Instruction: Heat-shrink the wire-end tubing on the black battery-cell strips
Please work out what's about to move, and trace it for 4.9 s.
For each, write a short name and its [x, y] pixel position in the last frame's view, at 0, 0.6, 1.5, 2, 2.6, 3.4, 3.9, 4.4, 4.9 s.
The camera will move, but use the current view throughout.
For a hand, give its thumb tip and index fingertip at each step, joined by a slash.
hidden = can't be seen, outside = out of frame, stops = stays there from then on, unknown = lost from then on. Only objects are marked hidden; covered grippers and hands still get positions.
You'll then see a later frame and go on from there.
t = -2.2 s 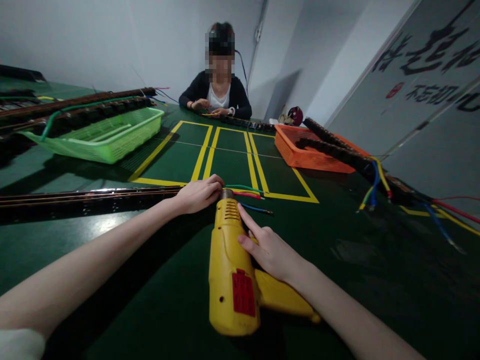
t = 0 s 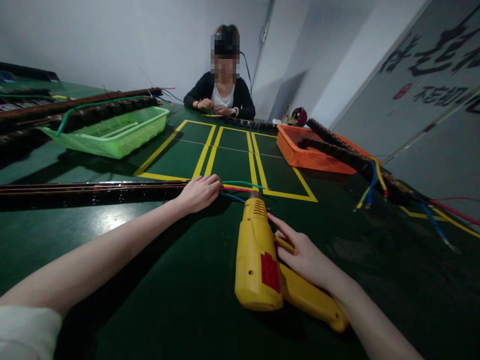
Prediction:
yellow heat gun: [258, 257] [234, 258] [232, 254] [259, 253] [218, 252] [259, 252] [250, 253] [222, 266] [220, 246]
long black cell strip with colored wires: [97, 193] [104, 194] [102, 193] [107, 194] stops
left hand: [221, 189]/[221, 188] [220, 190]/[221, 189] [220, 189]/[220, 188] [220, 190]/[221, 188] [219, 190]/[220, 187] [219, 189]/[221, 187] [220, 189]/[221, 188] [219, 192]/[221, 191] [215, 183]/[212, 184]
right hand: [274, 240]/[266, 212] [256, 243]/[243, 205] [255, 239]/[242, 207] [279, 244]/[268, 210] [245, 239]/[230, 205] [277, 240]/[265, 208] [271, 241]/[256, 208] [250, 244]/[231, 212] [245, 232]/[229, 201]

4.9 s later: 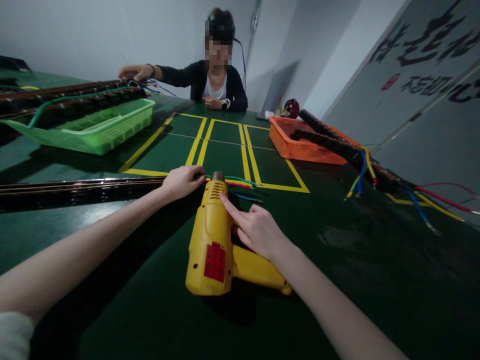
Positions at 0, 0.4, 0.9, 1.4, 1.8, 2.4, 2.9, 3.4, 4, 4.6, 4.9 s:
yellow heat gun: [211, 241] [202, 228] [215, 233] [250, 225] [234, 233] [209, 231] [244, 221] [236, 226] [222, 235] [252, 225] [236, 229]
left hand: [205, 176]/[203, 178] [202, 173]/[202, 174] [205, 173]/[201, 175] [204, 175]/[202, 175] [210, 181]/[210, 180] [207, 183]/[209, 180] [210, 186]/[214, 177] [209, 188]/[216, 180] [209, 189]/[214, 184] [208, 187]/[215, 180] [208, 188]/[215, 180]
right hand: [237, 225]/[220, 195] [228, 214]/[211, 187] [239, 219]/[223, 191] [273, 217]/[260, 189] [257, 222]/[242, 193] [234, 217]/[219, 189] [265, 212]/[252, 185] [258, 216]/[242, 188] [243, 220]/[227, 193] [271, 215]/[258, 188] [259, 219]/[244, 190]

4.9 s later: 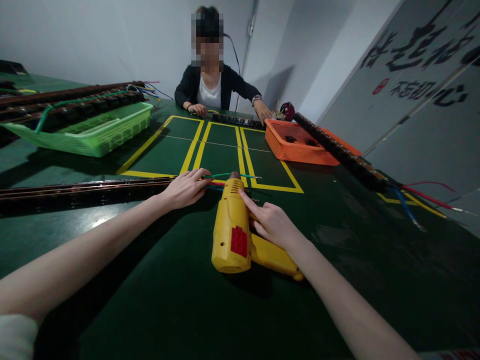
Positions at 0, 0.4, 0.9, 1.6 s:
yellow heat gun: [233, 228] [223, 232] [254, 226] [216, 284]
long black cell strip with colored wires: [89, 194] [88, 193] [79, 196] [66, 195]
right hand: [255, 218]/[240, 191] [244, 219]/[229, 194] [274, 218]/[260, 191] [202, 215]/[195, 196]

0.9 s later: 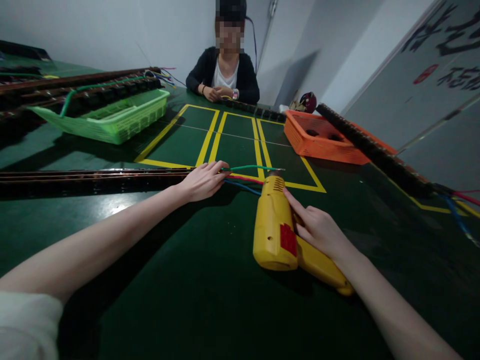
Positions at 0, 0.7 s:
yellow heat gun: [275, 226] [237, 284]
long black cell strip with colored wires: [101, 182] [89, 181]
right hand: [295, 218]/[283, 189] [223, 210]/[215, 189]

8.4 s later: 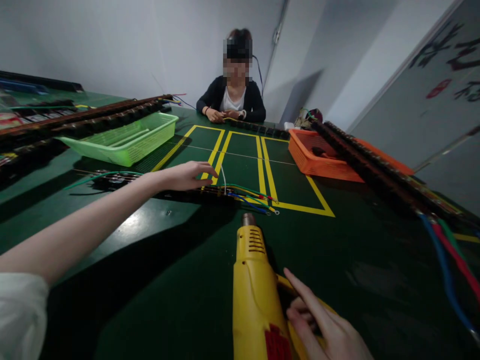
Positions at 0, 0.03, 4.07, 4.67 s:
yellow heat gun: [257, 300] [257, 300] [257, 300] [224, 303]
black cell strip with long green wire: [161, 190] [161, 190] [160, 194] [156, 199]
left hand: [213, 183]/[217, 179] [218, 185]/[222, 182] [255, 207]/[250, 205] [256, 202]/[258, 197]
right hand: [296, 309]/[284, 271] [293, 314]/[283, 272] [256, 359]/[267, 280] [254, 339]/[241, 277]

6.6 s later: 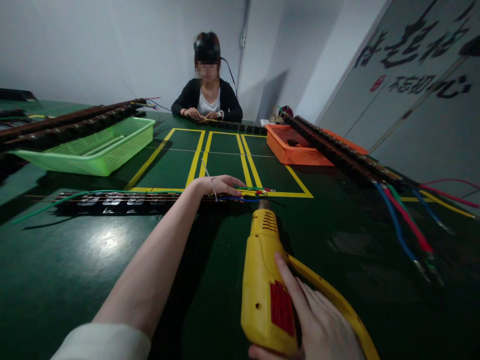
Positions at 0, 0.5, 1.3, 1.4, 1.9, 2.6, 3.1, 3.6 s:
yellow heat gun: [267, 282] [227, 283] [263, 284] [264, 282] [235, 283] [232, 287] [263, 283] [219, 291]
right hand: [258, 340]/[281, 255] [200, 353]/[251, 251] [248, 352]/[278, 257] [251, 349]/[280, 257] [208, 354]/[255, 254] [237, 320]/[243, 258] [249, 349]/[279, 259] [230, 330]/[235, 266]

